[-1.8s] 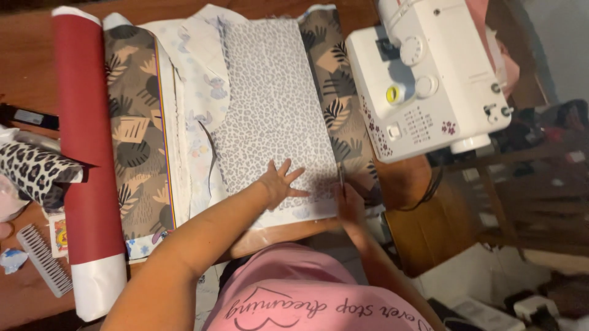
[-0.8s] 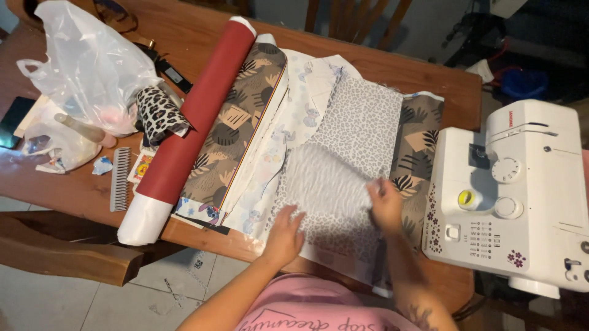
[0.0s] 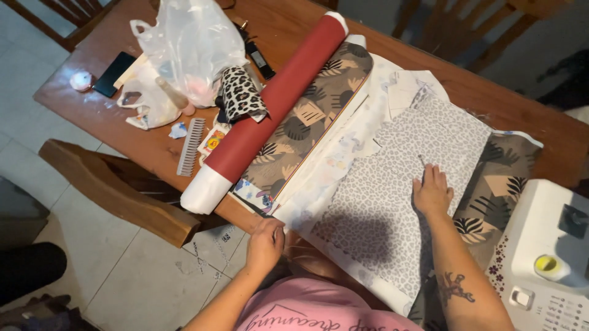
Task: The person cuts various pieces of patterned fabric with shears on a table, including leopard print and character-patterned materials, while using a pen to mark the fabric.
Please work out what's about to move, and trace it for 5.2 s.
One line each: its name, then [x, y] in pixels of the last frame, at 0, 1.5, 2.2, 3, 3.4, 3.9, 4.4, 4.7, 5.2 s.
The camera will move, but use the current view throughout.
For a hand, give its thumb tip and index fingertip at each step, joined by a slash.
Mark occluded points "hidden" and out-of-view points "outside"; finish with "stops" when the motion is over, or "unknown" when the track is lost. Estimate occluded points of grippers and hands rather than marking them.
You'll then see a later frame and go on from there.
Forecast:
thin dark pen: [423, 163] [446, 180] stops
green-handled scissors: hidden hidden hidden hidden [303, 156] [303, 156] [342, 223] [366, 265] [398, 315]
pale leopard-print fabric: [405, 193] [422, 190] stops
folded brown leaf-print fabric stack: [308, 127] [308, 127] [308, 127] [321, 125] [314, 110] [299, 109] [339, 131] stops
left hand: [279, 230]/[283, 226] [331, 205]/[330, 172] [310, 179]/[308, 178] [301, 178]/[296, 155] [268, 135]/[264, 134] [251, 138]/[248, 132] [330, 217]/[338, 223] [361, 277]/[364, 260] outside/[408, 311]
right hand: [415, 179]/[429, 165] [386, 154]/[403, 138] [348, 172]/[348, 165] [331, 169]/[338, 175] [331, 176]/[336, 163] [297, 184]/[297, 183] [333, 256]/[330, 252] [349, 277]/[350, 287] [380, 327]/[377, 317]

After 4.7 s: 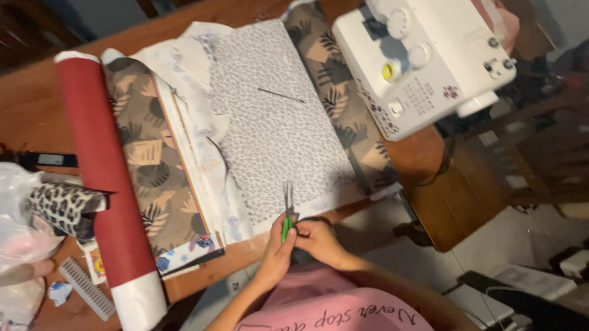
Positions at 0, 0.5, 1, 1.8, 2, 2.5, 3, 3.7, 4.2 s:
green-handled scissors: [289, 216] [340, 219] [351, 218] [349, 212] [350, 212] [349, 212] [349, 208] [351, 206] [356, 208]
left hand: [291, 229]/[288, 213] [356, 241]/[341, 211] [308, 196]/[311, 180] [317, 184]/[311, 171] [317, 179]/[312, 166] [315, 176]/[313, 158] [314, 177]/[309, 156] [315, 177]/[311, 154] [317, 181]/[311, 157]
right hand: [289, 237]/[296, 242] [342, 238]/[337, 233] [353, 221]/[350, 240] [344, 218]/[348, 231] [342, 220]/[348, 231] [343, 220]/[352, 233] [343, 216]/[350, 228] [348, 217]/[355, 230] [354, 220]/[357, 230]

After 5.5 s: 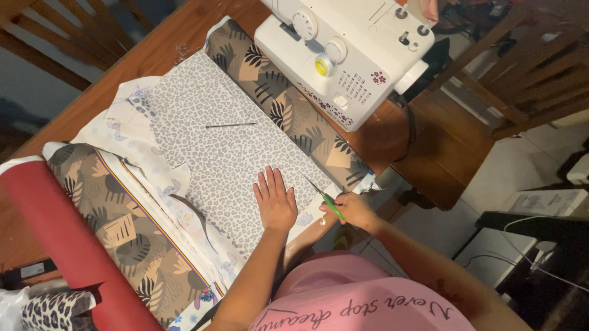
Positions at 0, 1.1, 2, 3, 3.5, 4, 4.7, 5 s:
green-handled scissors: [325, 198] [320, 191] [311, 186] [305, 183] [302, 179] [300, 176] [304, 166] [300, 158]
right hand: [328, 207]/[335, 216] [323, 201]/[327, 205] [313, 195]/[321, 205] [307, 193]/[314, 203] [304, 190]/[311, 199] [301, 184]/[308, 193] [301, 171]/[321, 184] [294, 166]/[314, 173]

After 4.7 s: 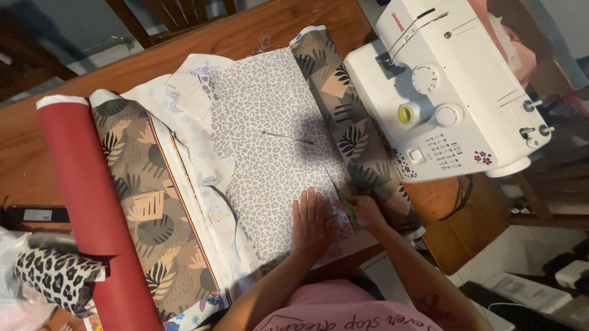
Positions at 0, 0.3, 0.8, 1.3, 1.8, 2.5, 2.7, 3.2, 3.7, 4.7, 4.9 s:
green-handled scissors: [340, 195] [341, 187] [348, 180] [351, 176] [354, 175] [350, 174] [350, 171] [350, 173] [348, 173] [344, 168] [338, 167]
left hand: [333, 219]/[319, 195] [335, 215]/[321, 191] [337, 212]/[325, 189] [337, 216]/[325, 192] [338, 218]/[326, 193] [338, 218]/[327, 193] stops
right hand: [336, 199]/[350, 217] [333, 193]/[350, 206] [341, 188]/[358, 199] [350, 187]/[373, 190] [356, 185]/[380, 183] [353, 183]/[375, 181] [355, 177]/[377, 175] [353, 183]/[374, 182] [350, 181]/[366, 180] [343, 168]/[366, 172] [340, 174]/[363, 171]

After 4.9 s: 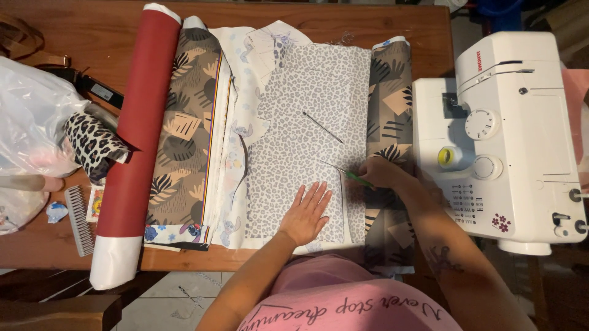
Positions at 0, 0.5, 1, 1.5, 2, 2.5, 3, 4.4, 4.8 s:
green-handled scissors: [349, 174] [346, 172] [345, 169] [343, 167] [339, 165] [336, 163] [333, 162] [317, 158] [315, 156]
right hand: [347, 181]/[370, 188] [342, 177]/[367, 183] [345, 173]/[366, 175] [345, 171]/[366, 171] [339, 165]/[361, 171] [333, 169]/[359, 168] [331, 167]/[356, 163] [322, 171]/[342, 159] [317, 168]/[340, 157]

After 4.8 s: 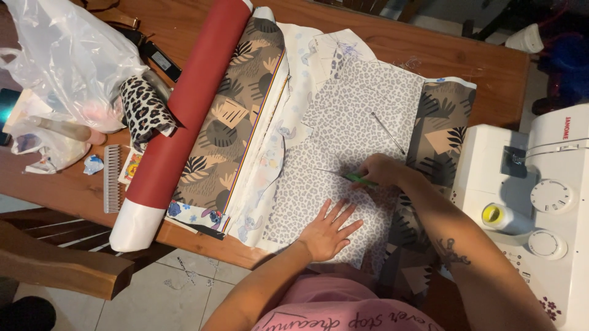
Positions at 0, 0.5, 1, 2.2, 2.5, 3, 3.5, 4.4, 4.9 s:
green-handled scissors: [347, 176] [343, 173] [339, 170] [328, 168] [322, 170] [318, 171] [314, 172] [309, 175] [331, 155]
right hand: [346, 188]/[373, 184] [345, 186]/[367, 178] [339, 183]/[362, 174] [331, 180]/[351, 169] [325, 182]/[345, 168] [322, 181]/[340, 166] [319, 181]/[337, 167] [319, 186]/[329, 176] [325, 176]/[327, 162]

